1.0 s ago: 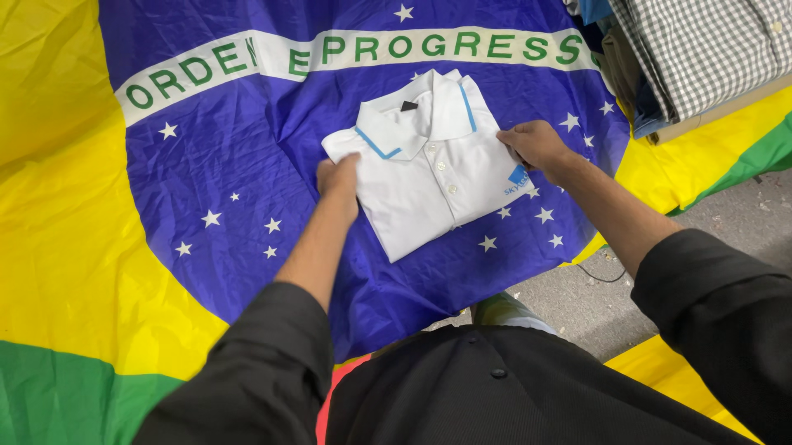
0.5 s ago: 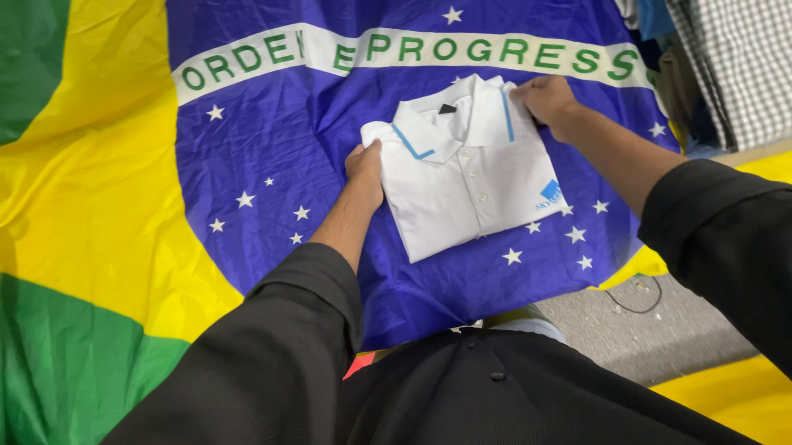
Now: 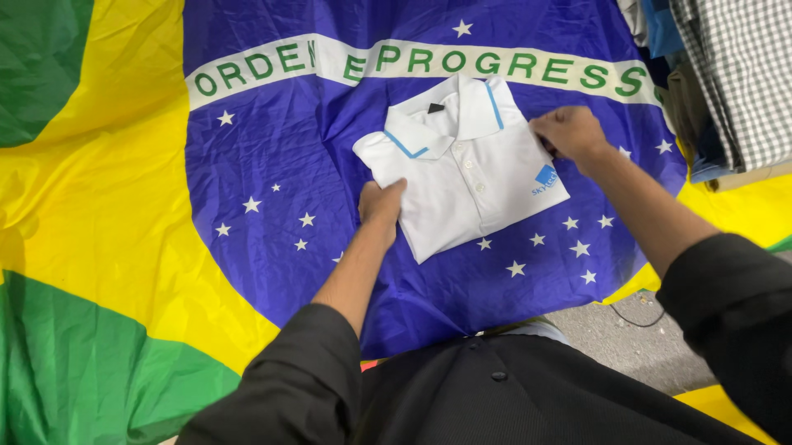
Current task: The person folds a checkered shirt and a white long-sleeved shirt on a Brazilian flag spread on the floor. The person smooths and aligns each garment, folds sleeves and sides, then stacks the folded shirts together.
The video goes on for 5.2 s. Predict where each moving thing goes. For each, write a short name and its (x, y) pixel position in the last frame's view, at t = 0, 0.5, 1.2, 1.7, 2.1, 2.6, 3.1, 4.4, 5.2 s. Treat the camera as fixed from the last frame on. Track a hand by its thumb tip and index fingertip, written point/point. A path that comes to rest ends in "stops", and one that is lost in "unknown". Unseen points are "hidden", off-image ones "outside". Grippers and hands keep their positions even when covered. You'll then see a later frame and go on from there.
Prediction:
white polo shirt with blue trim: (462, 172) (464, 171) (458, 180) (460, 181) (462, 183) (464, 191) (470, 196) (450, 232) (444, 237)
left hand: (402, 180)/(397, 181) (421, 185)/(410, 185) (421, 213)/(413, 221) (424, 215)/(414, 221) (427, 211)/(420, 219) (433, 249)/(410, 237) (436, 229)/(390, 213) (427, 227)/(390, 200) (429, 224)/(391, 193)
right hand: (534, 126)/(536, 130) (538, 138)/(537, 150) (539, 164)/(540, 171) (544, 168)/(547, 165) (552, 160)/(547, 168) (554, 187)/(556, 184) (552, 169)/(569, 147) (493, 188)/(492, 169) (466, 192)/(462, 173)

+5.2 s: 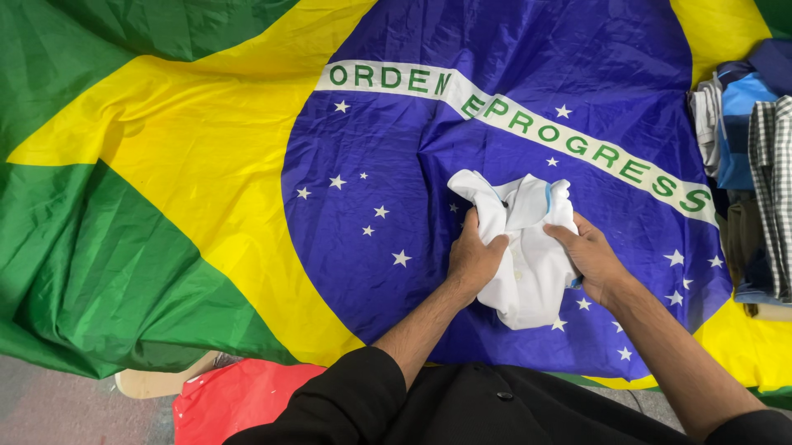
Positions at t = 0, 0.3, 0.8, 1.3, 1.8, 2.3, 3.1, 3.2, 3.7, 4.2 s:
white polo shirt with blue trim: (523, 248) (537, 243) (651, 216) outside outside outside stops
left hand: (505, 241)/(477, 210) (520, 231)/(491, 199) (618, 195)/(592, 159) outside (766, 267)/(728, 251) (739, 276)/(730, 276) (569, 214)/(556, 257) (552, 207)/(538, 250) (518, 203)/(515, 223) (518, 179)/(542, 200)
right hand: (545, 227)/(541, 216) (561, 220)/(555, 207) (676, 189)/(663, 170) outside outside outside (694, 202)/(681, 230) (686, 187)/(672, 216) (584, 197)/(566, 199) (718, 122)/(647, 139)

